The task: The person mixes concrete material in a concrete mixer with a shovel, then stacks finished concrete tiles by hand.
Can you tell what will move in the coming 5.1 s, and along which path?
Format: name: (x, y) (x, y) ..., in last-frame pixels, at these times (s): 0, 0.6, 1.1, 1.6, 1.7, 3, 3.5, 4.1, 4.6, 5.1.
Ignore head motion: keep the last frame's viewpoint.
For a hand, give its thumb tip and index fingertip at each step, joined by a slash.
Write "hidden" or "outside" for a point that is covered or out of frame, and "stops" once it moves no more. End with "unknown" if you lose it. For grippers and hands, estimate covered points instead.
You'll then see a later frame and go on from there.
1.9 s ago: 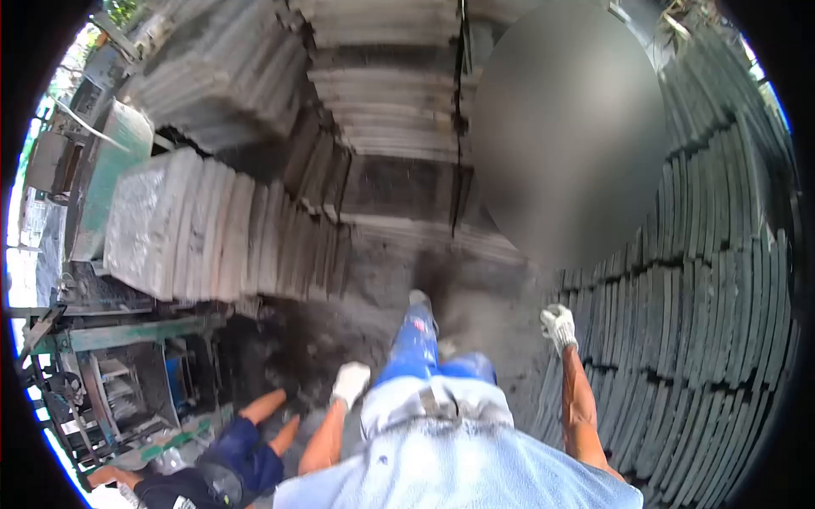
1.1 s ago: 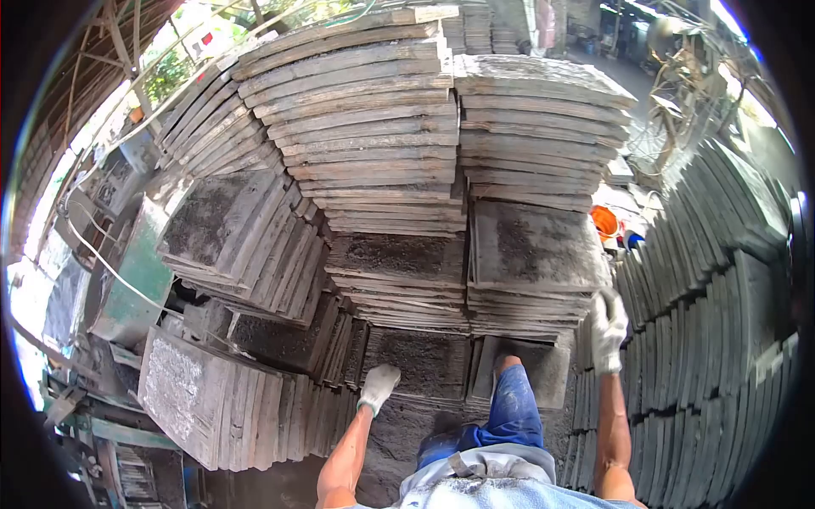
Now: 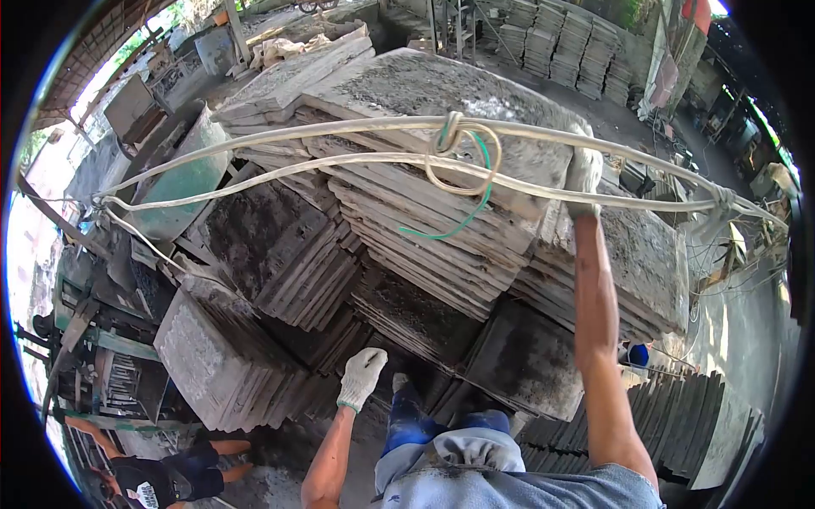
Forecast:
bunch of gray boards with a white patch: (439, 117) (451, 122) (436, 130) (459, 188) (459, 187) (470, 255) (466, 334) (480, 360) (500, 358) (212, 354)
left hand: (383, 356)/(384, 356) (442, 224)/(441, 226) (439, 224)/(434, 218) (387, 238)/(397, 228) (361, 221)/(377, 211) (330, 225)/(356, 218) (357, 312)/(361, 289) (371, 383)/(373, 353) (380, 391)/(371, 349) (115, 379)/(117, 366)
right hand: (567, 142)/(575, 125) (562, 118)/(561, 98) (556, 117)/(553, 100) (590, 215)/(597, 196) (605, 193)/(593, 201) (592, 243)/(583, 226) (623, 328)/(620, 311) (617, 381)/(618, 365) (609, 396)/(611, 381) (227, 288)/(230, 269)

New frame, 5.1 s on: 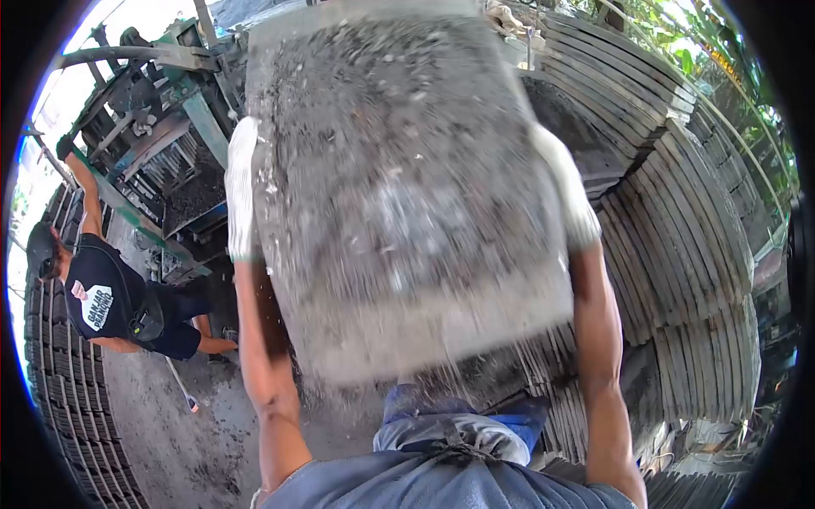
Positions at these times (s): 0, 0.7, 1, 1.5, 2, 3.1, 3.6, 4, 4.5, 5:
bunch of gray boards with a white patch: (401, 191) (352, 168) (354, 165) (375, 177) (358, 168) (381, 152) stops
left hand: (273, 124)/(271, 123) (278, 218)/(287, 210) (247, 202)/(263, 198) (224, 165)/(246, 165) (271, 91)/(272, 93) (320, 176)/(322, 160) (415, 203)/(403, 177) (436, 202)/(401, 174) (410, 200)/(377, 174) (416, 204)/(385, 175)
right hand: (535, 146)/(520, 138) (449, 173)/(439, 176) (445, 163)/(433, 164) (479, 169)/(464, 176) (478, 167)/(459, 163) (496, 236)/(489, 237) (646, 293)/(645, 288) (767, 279)/(774, 278) (757, 270)/(755, 262) (754, 273)/(754, 264)

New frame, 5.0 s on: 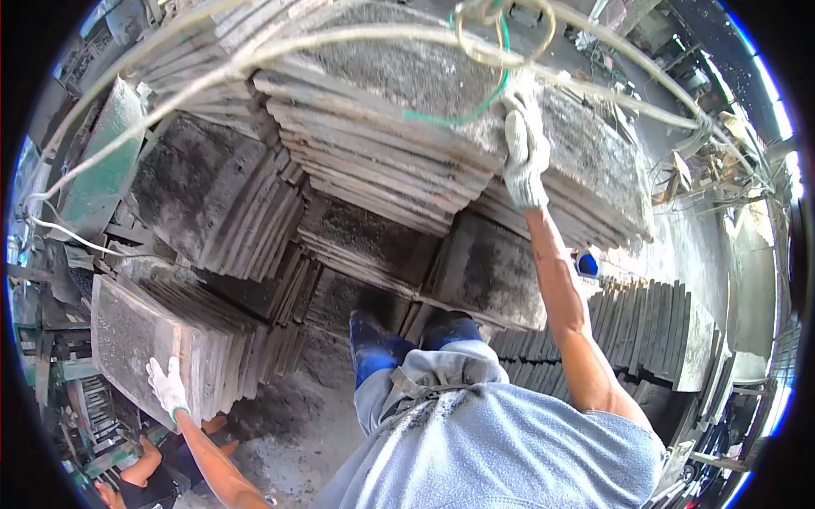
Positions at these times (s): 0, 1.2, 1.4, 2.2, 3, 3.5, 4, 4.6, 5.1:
bunch of worn gray boards with dark residue: (590, 159) (590, 159) (594, 176) (586, 168) (583, 174) (593, 186) (610, 207) (601, 237) (587, 227)
left hand: (171, 361)/(150, 359) (544, 219)/(532, 219) (551, 207)/(543, 214) (561, 203)/(554, 203) (547, 208)/(544, 211) (558, 202)/(561, 218) (585, 192)/(575, 194) (554, 217)/(550, 229) (554, 214)/(546, 215)
right hand: (515, 118)/(511, 102) (659, 220)/(658, 213) (657, 212)/(653, 208) (652, 158)/(640, 157) (650, 177)/(642, 174) (666, 216)/(654, 213) (659, 252)/(649, 250) (650, 286)/(633, 273) (642, 253)/(636, 238)

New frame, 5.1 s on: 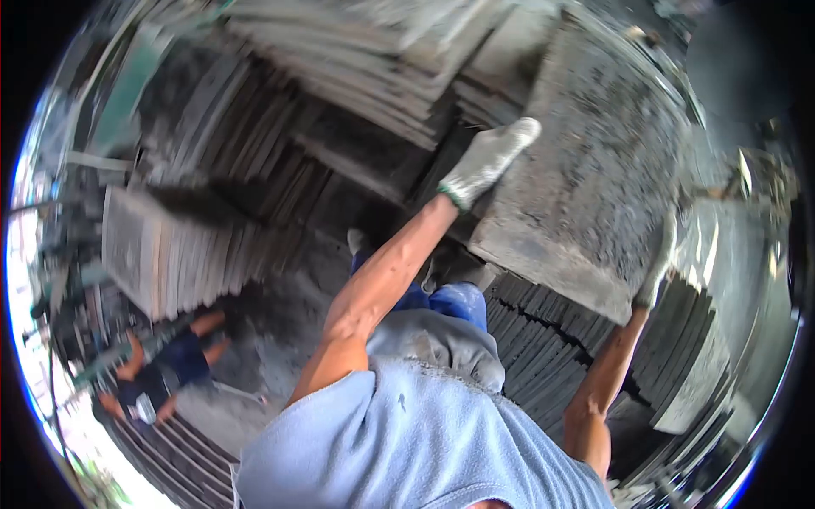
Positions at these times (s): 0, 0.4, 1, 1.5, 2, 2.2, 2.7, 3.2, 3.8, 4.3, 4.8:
bunch of worn gray boards with dark residue: (592, 165) (566, 195) (562, 210) (514, 266) (511, 257) (506, 256) (281, 263) (176, 179) (207, 191) (216, 198) (243, 240)
left hand: (530, 129)/(530, 134) (504, 131)/(518, 149) (486, 123)/(516, 139) (419, 217)/(448, 219) (424, 234)/(433, 228) (412, 254)/(417, 237) (164, 381)/(156, 338) (146, 274)/(133, 253) (168, 292)/(168, 258) (168, 284)/(165, 257) (170, 319)/(162, 294)
right hand: (668, 233)/(667, 210) (650, 261)/(657, 238) (632, 272)/(624, 256) (569, 332)/(569, 321) (573, 336)/(573, 313) (579, 326)/(582, 306) (476, 165)/(453, 100) (213, 144)/(225, 94) (286, 111)/(273, 123) (296, 142)/(266, 125) (255, 176)/(239, 147)

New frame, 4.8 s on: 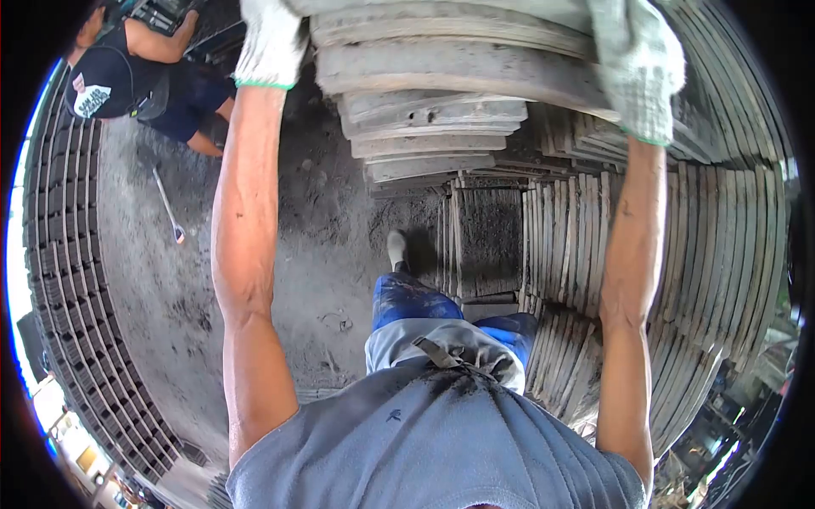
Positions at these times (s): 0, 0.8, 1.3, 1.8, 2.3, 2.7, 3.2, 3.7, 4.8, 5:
bunch of worn gray boards with dark residue: (446, 18) outside outside outside outside hidden hidden hidden hidden hidden
left hand: outside (320, 289)/(324, 293) (289, 271)/(299, 267) (321, 340)/(333, 336) (306, 382)/(313, 376) (289, 367)/(294, 362) (233, 348)/(239, 344) (161, 330)/(164, 328) (130, 330)/(133, 329) (122, 327)/(125, 326)
right hand: (653, 17)/outside outside outside (229, 272)/(195, 246) (281, 270)/(274, 250) (283, 247)/(286, 236) (193, 245)/(195, 240) (167, 243)/(169, 244) (125, 262)/(130, 259) (123, 267)/(128, 263)

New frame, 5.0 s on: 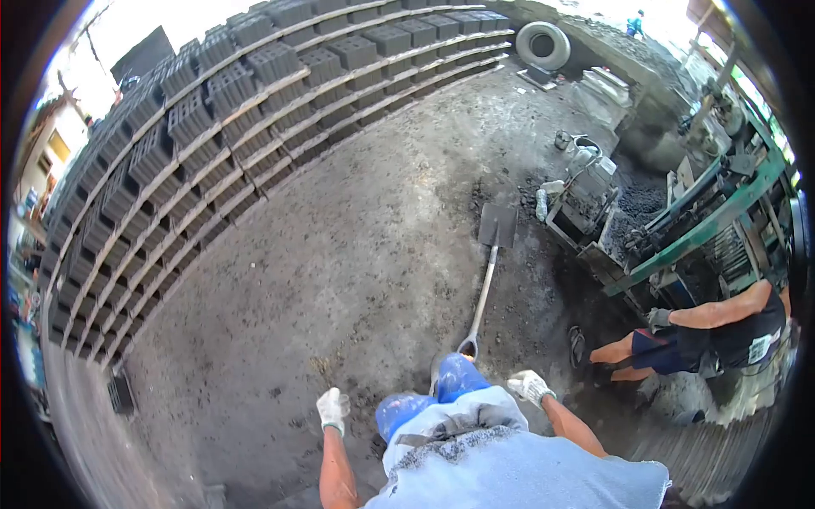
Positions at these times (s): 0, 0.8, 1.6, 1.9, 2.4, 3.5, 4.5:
shovel with a blue and orange grip: (488, 280) (488, 280) (488, 280) (488, 280) (488, 268) (512, 191) (431, 382)
left hand: (335, 391)/(339, 391) (369, 292)/(371, 296) (423, 173)/(420, 180) (425, 188)/(419, 193) (404, 209)/(400, 213) (491, 171)/(505, 177) (461, 268)/(464, 273)
right hand: (509, 385)/(510, 383) (498, 303)/(500, 302) (494, 278)/(492, 287) (494, 274)/(493, 279) (482, 294)/(489, 301) (504, 177)/(509, 175) (442, 365)/(439, 378)

